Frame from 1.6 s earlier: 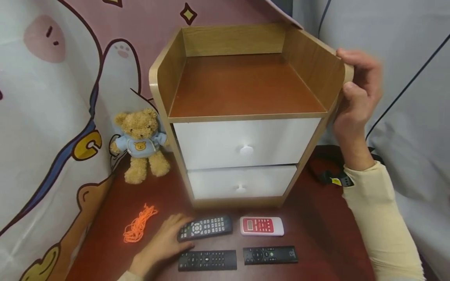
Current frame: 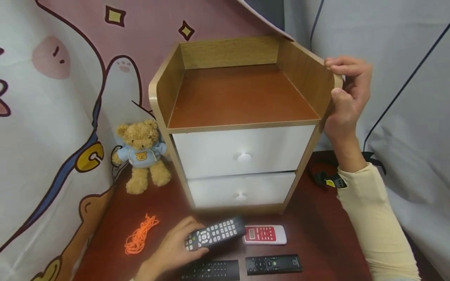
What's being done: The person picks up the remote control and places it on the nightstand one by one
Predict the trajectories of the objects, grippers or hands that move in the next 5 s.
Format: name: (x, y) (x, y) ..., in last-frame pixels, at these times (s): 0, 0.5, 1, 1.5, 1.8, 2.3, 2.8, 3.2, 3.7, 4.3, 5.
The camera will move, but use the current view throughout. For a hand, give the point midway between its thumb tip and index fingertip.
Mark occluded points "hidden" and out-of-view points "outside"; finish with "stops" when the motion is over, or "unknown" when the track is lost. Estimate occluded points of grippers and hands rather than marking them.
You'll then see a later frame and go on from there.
black remote with white buttons: (215, 233) (228, 209) (244, 160) (256, 102) (262, 96) (269, 91) (284, 95) (288, 92) stops
left hand: (211, 242) (222, 216) (231, 172) (244, 119) (256, 110) (270, 95) (294, 106) (310, 106) (307, 112) (311, 115) (324, 247)

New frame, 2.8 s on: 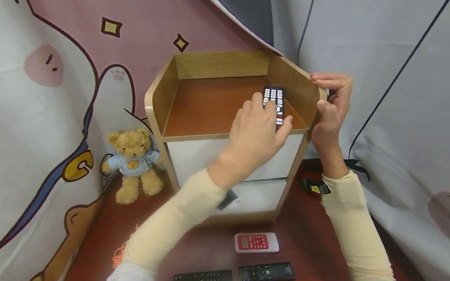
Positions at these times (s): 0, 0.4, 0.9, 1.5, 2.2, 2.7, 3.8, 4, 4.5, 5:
left hand: (284, 116) (298, 116) (295, 122) (299, 124) (313, 251) (275, 258) (258, 248) (258, 248) (258, 249) (256, 252)

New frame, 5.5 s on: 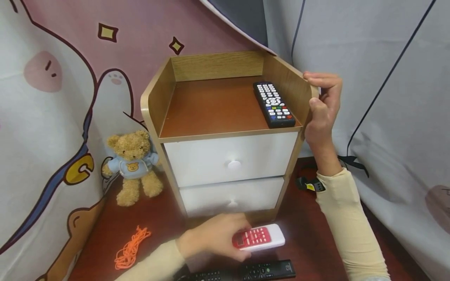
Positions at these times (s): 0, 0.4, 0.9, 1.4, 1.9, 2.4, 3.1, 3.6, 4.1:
red and white remote: (259, 237) (259, 221) (254, 174) (231, 98) (230, 106) (239, 108) (245, 109) stops
left hand: (254, 245) (254, 230) (250, 183) (232, 113) (231, 115) (242, 113) (253, 123) (257, 116) (271, 138)

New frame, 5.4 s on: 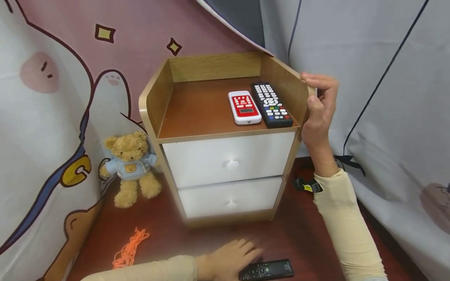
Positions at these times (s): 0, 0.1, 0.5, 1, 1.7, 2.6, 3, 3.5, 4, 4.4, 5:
black remote with green button: (266, 270) (266, 270) (267, 269) (264, 259) (261, 257) (266, 248) (253, 215) (209, 132) (206, 97) (211, 104) (215, 111)
left hand: (264, 269) (263, 270) (260, 272) (256, 265) (255, 261) (256, 255) (243, 227) (207, 155) (206, 115) (212, 112) (221, 123)

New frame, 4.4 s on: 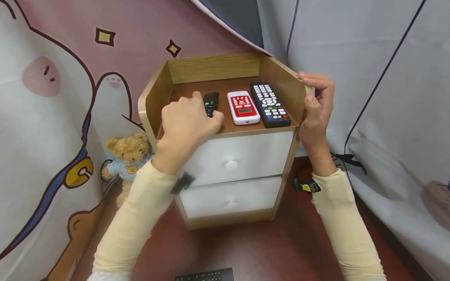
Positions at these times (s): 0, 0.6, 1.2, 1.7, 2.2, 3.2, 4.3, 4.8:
black remote with green button: (210, 105) (214, 112) (217, 109) stops
left hand: (210, 112) (220, 123) (224, 123) (249, 166) (257, 239) (189, 251) outside outside

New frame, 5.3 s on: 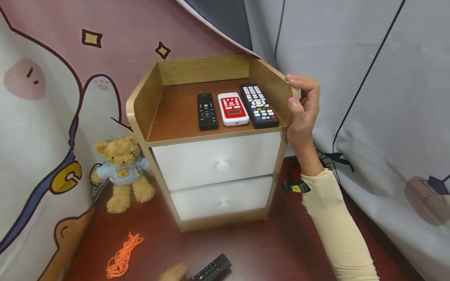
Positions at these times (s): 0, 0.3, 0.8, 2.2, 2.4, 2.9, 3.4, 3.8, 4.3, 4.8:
black remote with small dark buttons: (204, 268) (204, 261) (209, 243) (190, 87) (186, 87) (180, 104) (185, 104) (185, 103) (186, 113) (181, 109)

